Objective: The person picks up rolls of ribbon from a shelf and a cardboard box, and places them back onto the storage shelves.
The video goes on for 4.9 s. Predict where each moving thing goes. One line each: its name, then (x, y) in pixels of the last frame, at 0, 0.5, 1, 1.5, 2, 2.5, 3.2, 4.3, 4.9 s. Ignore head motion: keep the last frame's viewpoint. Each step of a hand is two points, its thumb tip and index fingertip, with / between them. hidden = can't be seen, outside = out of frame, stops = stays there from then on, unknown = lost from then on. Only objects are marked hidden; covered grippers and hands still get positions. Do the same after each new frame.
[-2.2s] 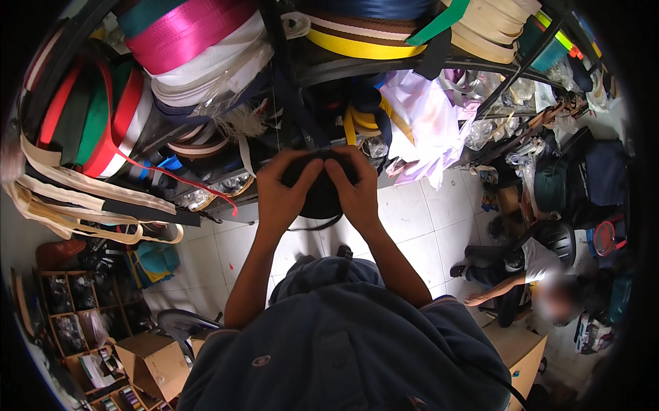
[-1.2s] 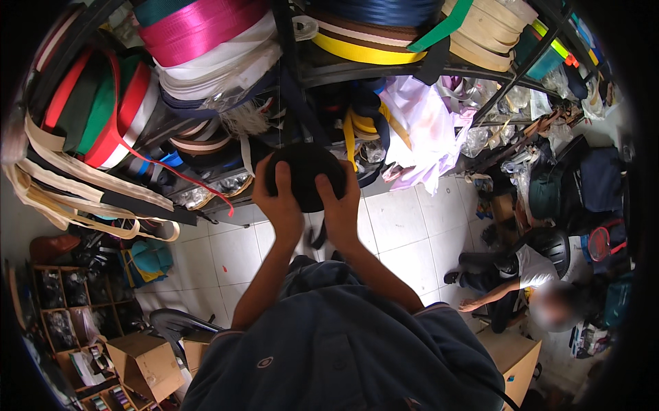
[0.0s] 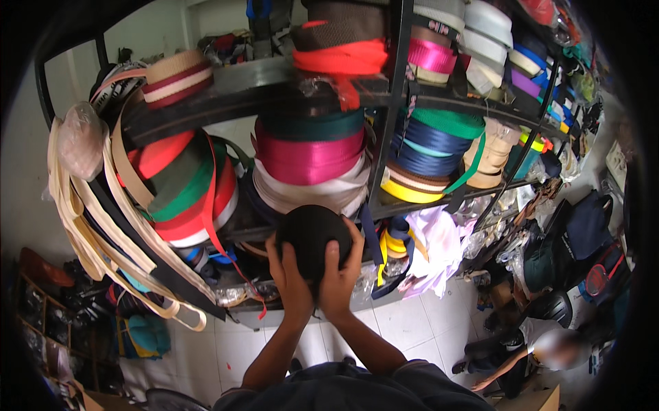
black webbing roll: (313, 239) (289, 179) (286, 107) outside outside hidden hidden hidden hidden
tan woven webbing roll: (174, 68) (174, 68) (174, 68) (174, 68) hidden hidden (183, 45) (216, 52) (278, 61)
left hand: (291, 255)/(279, 237) (259, 178)/(262, 161) (252, 130)/(274, 84) outside outside outside (196, 46)/(193, 31) (177, 34)/(205, 30) (224, 29)/(243, 35)
right hand: (328, 242)/(342, 219) (303, 186)/(336, 151) (311, 62)/(293, 60) (317, 31)/(287, 38) (397, 34)/(403, 19) (388, 43)/(397, 23) (321, 50)/(326, 29) (241, 64)/(255, 25) (263, 87)/(303, 37)

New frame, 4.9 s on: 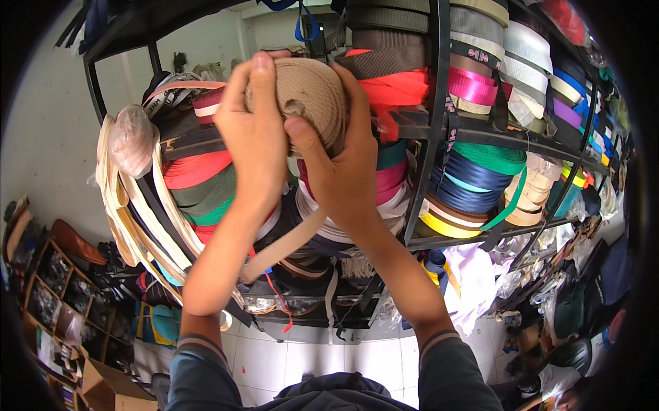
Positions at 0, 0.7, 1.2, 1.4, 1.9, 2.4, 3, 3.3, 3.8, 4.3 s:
tan woven webbing roll: (297, 105) (353, 106) (419, 82) (417, 95) (447, 102) (439, 69) hidden hidden hidden hidden
left hand: (261, 60)/(282, 64) (284, 69)/(311, 63) (365, 150)/(332, 44) (372, 199)/(387, 90) (375, 156)/(361, 92) (308, 103)/(324, 85) outside outside (336, 17)/outside (264, 81)/(239, 80)
right hand: (297, 118)/(336, 70) (347, 116)/(367, 68) (369, 78)/(366, 48) (365, 69)/(367, 55) (377, 70)/(364, 66) (349, 30)/(332, 41) (404, 23)/(409, 5) (406, 34)/(412, 12) (408, 74)/(407, 39) (407, 116)/(412, 82)

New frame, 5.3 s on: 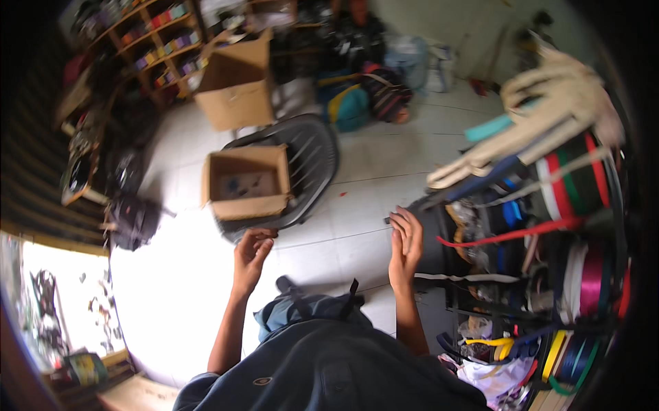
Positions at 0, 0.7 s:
left hand: (271, 241)/(271, 235) (128, 224)/(136, 225)
right hand: (395, 231)/(404, 212) (201, 184)/(200, 177)

